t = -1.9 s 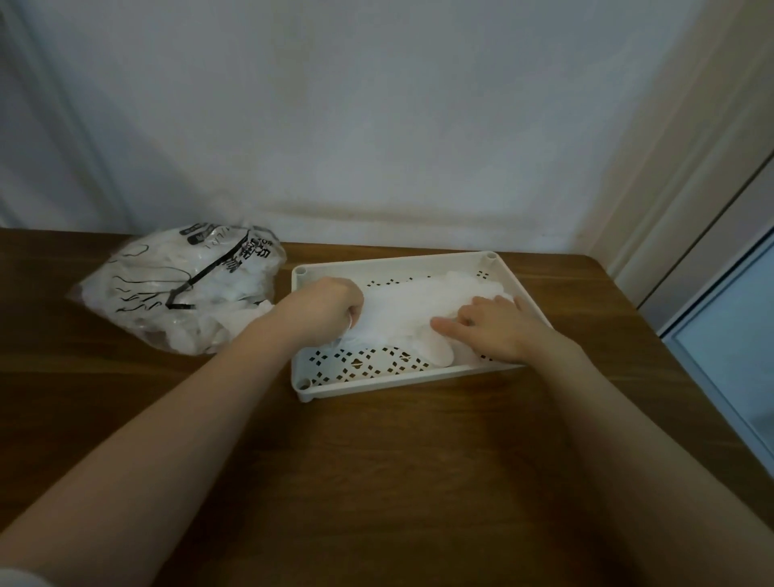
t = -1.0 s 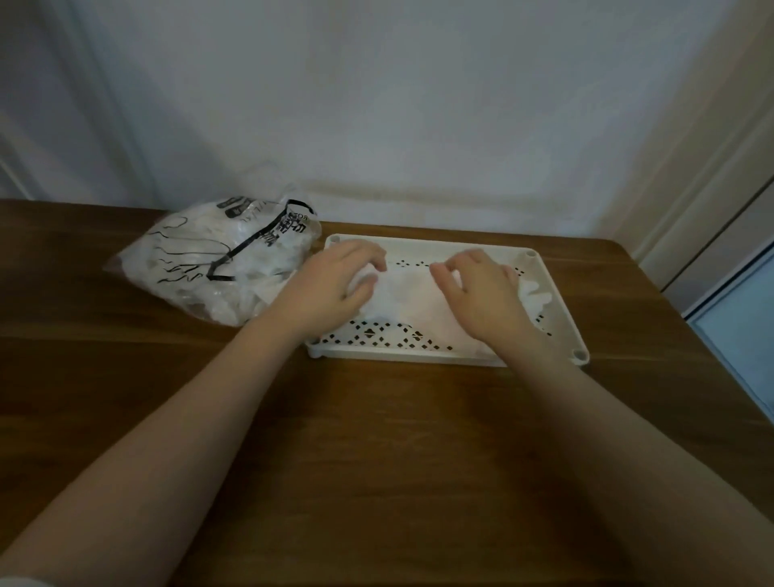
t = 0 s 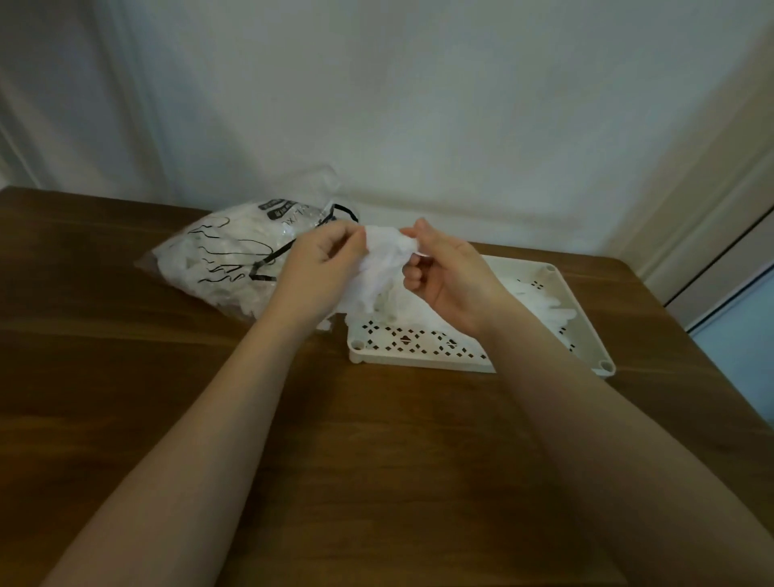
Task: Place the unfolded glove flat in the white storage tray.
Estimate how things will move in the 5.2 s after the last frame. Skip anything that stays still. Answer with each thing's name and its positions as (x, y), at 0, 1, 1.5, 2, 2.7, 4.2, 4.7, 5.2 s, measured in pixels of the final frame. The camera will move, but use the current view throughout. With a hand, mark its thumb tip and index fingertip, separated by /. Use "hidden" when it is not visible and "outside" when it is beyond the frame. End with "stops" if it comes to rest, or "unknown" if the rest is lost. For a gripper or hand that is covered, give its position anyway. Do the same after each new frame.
clear printed plastic bag of gloves: (239, 254) (239, 254) (239, 254) (239, 254) (239, 254) (239, 254) (252, 254) (254, 261)
white disposable glove: (377, 264) (437, 318) (502, 321) (497, 282) (507, 249) (461, 309) (485, 310) (485, 310)
left hand: (365, 232)/(375, 249) (412, 260)/(431, 257) (466, 247)/(465, 280) (456, 248)/(451, 239) (428, 251)/(441, 256) (433, 316)/(419, 269) (296, 262)/(299, 246) (300, 276)/(294, 220)
right hand: (409, 226)/(393, 237) (456, 266)/(437, 266) (485, 284)/(462, 296) (519, 293)/(506, 292) (544, 262)/(537, 245) (477, 317)/(500, 288) (325, 278)/(302, 255) (316, 282)/(326, 255)

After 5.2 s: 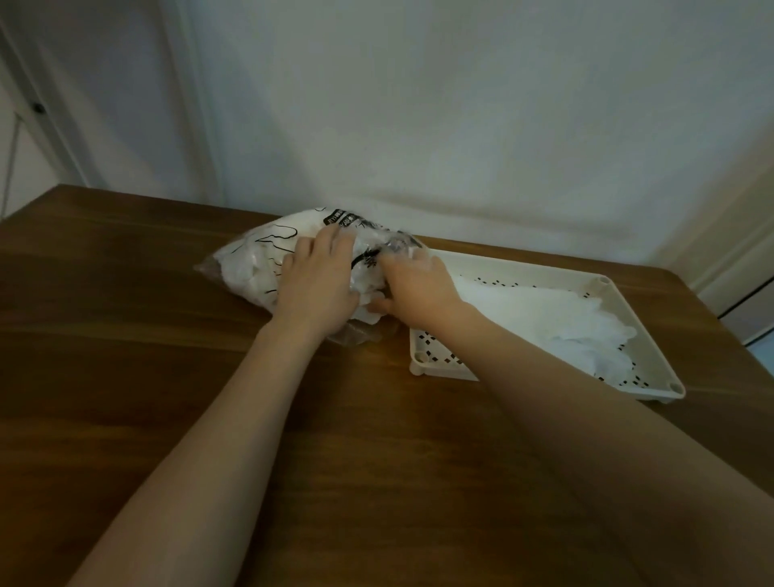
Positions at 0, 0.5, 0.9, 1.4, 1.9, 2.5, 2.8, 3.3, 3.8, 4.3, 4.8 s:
clear printed plastic bag of gloves: (305, 266) (314, 268) (315, 270) (319, 271) (320, 269) (316, 268) (309, 262) stops
white disposable glove: hidden (371, 293) (390, 273) (392, 309) (401, 298) (419, 275) (471, 263) (571, 311) (576, 310) (531, 315) (523, 317)
left hand: (357, 284)/(353, 226) (357, 261)/(375, 257) (386, 272)/(390, 278) (351, 274)/(395, 286) (387, 283)/(389, 272) (402, 310)/(379, 326) (388, 305)/(369, 321) (530, 312)/(527, 316) (536, 276)/(546, 282) (493, 267)/(482, 263) (504, 265)/(507, 234)
right hand: (371, 290)/(380, 262) (377, 281)/(375, 274) (412, 250)/(404, 246) (392, 312)/(388, 292) (397, 267)/(392, 277) (445, 223)/(425, 227) (513, 212)/(500, 232) (589, 255)/(578, 261) (640, 292)/(645, 306) (575, 294)/(579, 302) (522, 312)/(517, 302)

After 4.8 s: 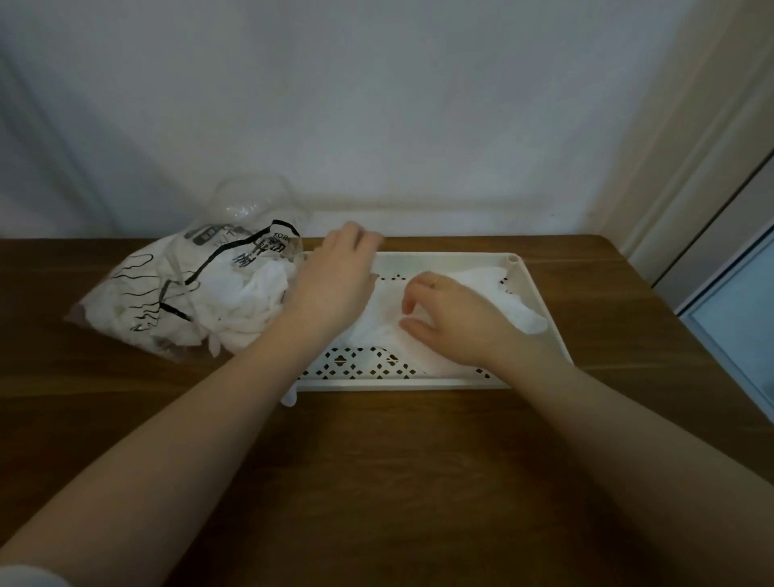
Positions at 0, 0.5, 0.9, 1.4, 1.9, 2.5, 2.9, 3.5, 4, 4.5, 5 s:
white disposable glove: (405, 317) (416, 325) (377, 365) (377, 365) (377, 365) hidden hidden hidden hidden hidden hidden
white disposable glove: (289, 390) (289, 390) (289, 390) (275, 340) (307, 310) (371, 311) (396, 321) (433, 306) (433, 312) (432, 313) (424, 320)
left hand: (376, 264)/(379, 230) (385, 321)/(356, 298) (343, 244)/(367, 234) (240, 283)/(272, 270) (291, 332)/(277, 331) (315, 271)/(322, 255) (337, 250)/(341, 273) (367, 237)/(375, 246) (358, 258)/(351, 265) (341, 273)/(332, 265) (397, 282)/(416, 255)
right hand: (399, 313)/(401, 301) (447, 336)/(450, 318) (405, 309)/(390, 285) (280, 347)/(262, 338) (338, 249)/(319, 259) (429, 270)/(428, 271) (452, 289)/(452, 301) (483, 313)/(473, 312) (506, 277)/(491, 271) (374, 342)/(362, 296) (415, 357)/(427, 290)

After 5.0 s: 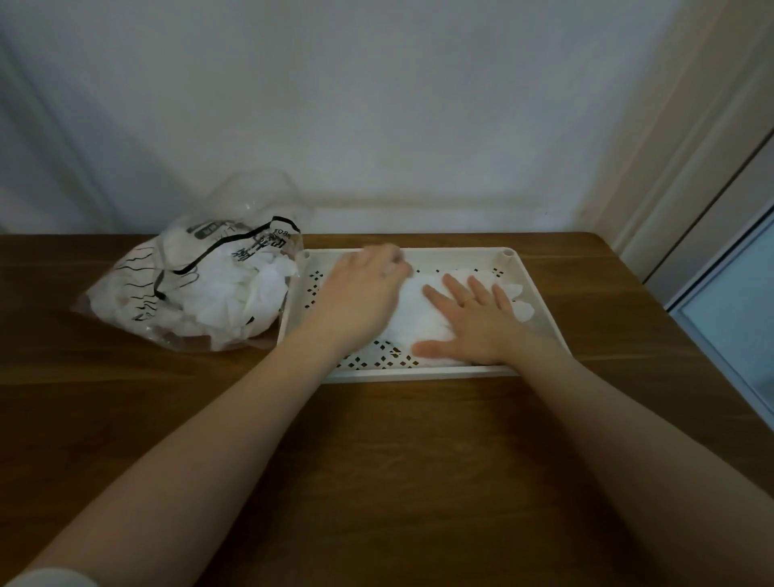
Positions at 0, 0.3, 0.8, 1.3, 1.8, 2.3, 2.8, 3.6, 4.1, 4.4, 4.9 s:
clear printed plastic bag of gloves: (196, 278) (196, 278) (196, 278) (181, 282) (130, 277) stops
white disposable glove: hidden hidden hidden (226, 296) (261, 297) (316, 357) (329, 355) (434, 315) (439, 258) (459, 194) (405, 303)
left hand: (393, 275)/(412, 249) (391, 323)/(367, 276) (242, 259)/(264, 234) (277, 310)/(268, 272) (244, 241)/(271, 240) (339, 294)/(334, 311) (331, 271)/(315, 242) (443, 246)/(416, 234) (380, 187)/(385, 217) (389, 155)/(391, 189) (328, 295)/(364, 289)
right hand: (411, 349)/(423, 285) (416, 349)/(428, 282) (291, 284)/(257, 262) (272, 269)/(270, 266) (318, 248)/(306, 223) (331, 284)/(337, 281) (380, 261)/(368, 226) (412, 210)/(437, 256) (466, 251)/(468, 253) (505, 177)/(503, 185) (446, 318)/(444, 302)

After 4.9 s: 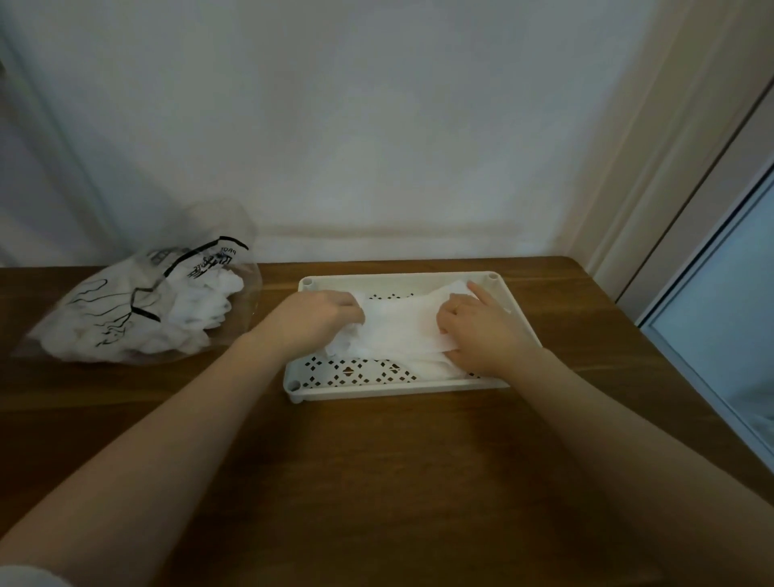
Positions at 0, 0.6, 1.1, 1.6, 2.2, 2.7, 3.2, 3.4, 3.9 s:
white disposable glove: (403, 324) (392, 335) (394, 332) (371, 337) (371, 337) (371, 337) (371, 337) (371, 337) hidden
white disposable glove: hidden hidden hidden hidden (230, 304) (233, 289) (290, 310) (273, 347) (353, 339)
left hand: (331, 319)/(364, 313) (374, 320)/(350, 339) (374, 359)/(341, 353) (209, 281)/(237, 265) (168, 301)/(192, 266) (220, 310)/(218, 296) (252, 295)/(266, 298) (288, 335)/(293, 329) (302, 326)/(305, 309)
right hand: (439, 337)/(437, 324) (409, 317)/(407, 298) (416, 365)/(444, 295) (256, 312)/(241, 292) (242, 307)/(237, 293) (248, 262)/(233, 275) (313, 282)/(300, 279) (295, 274)/(271, 279) (372, 327)/(367, 327)

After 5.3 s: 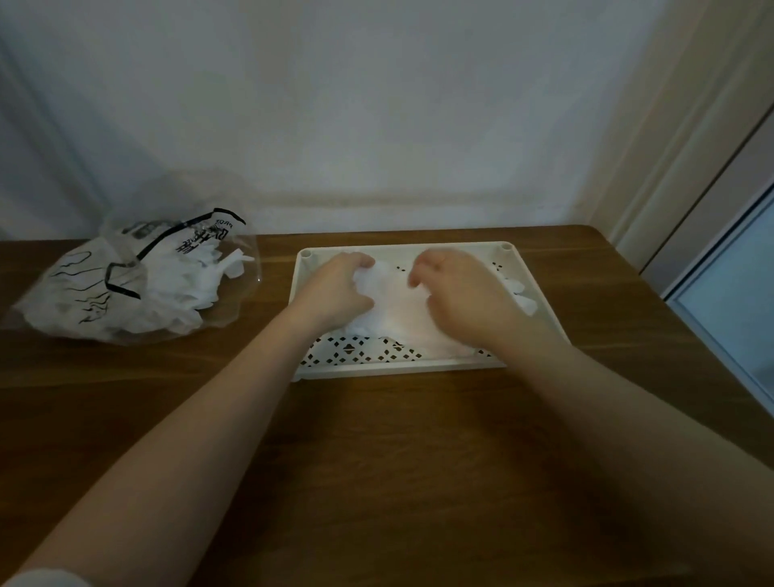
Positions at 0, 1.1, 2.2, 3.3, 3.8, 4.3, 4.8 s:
clear printed plastic bag of gloves: (133, 278) (133, 278) (133, 288) (95, 291) (123, 289) (90, 291) (90, 291)
white disposable glove: (402, 305) (423, 307) stops
white disposable glove: hidden hidden (232, 271) (211, 276) (242, 251) (278, 243) (321, 270)
left hand: (370, 295)/(373, 248) (277, 238)/(283, 208) (227, 288)/(220, 265) (191, 235)/(185, 225) (220, 297)/(226, 290) (262, 244)/(266, 225) (261, 205)/(271, 195)
right hand: (437, 280)/(406, 261) (315, 274)/(312, 262) (253, 215)/(243, 229) (218, 222)/(211, 231) (286, 180)/(241, 195) (329, 171)/(282, 215) (340, 187)/(337, 210)

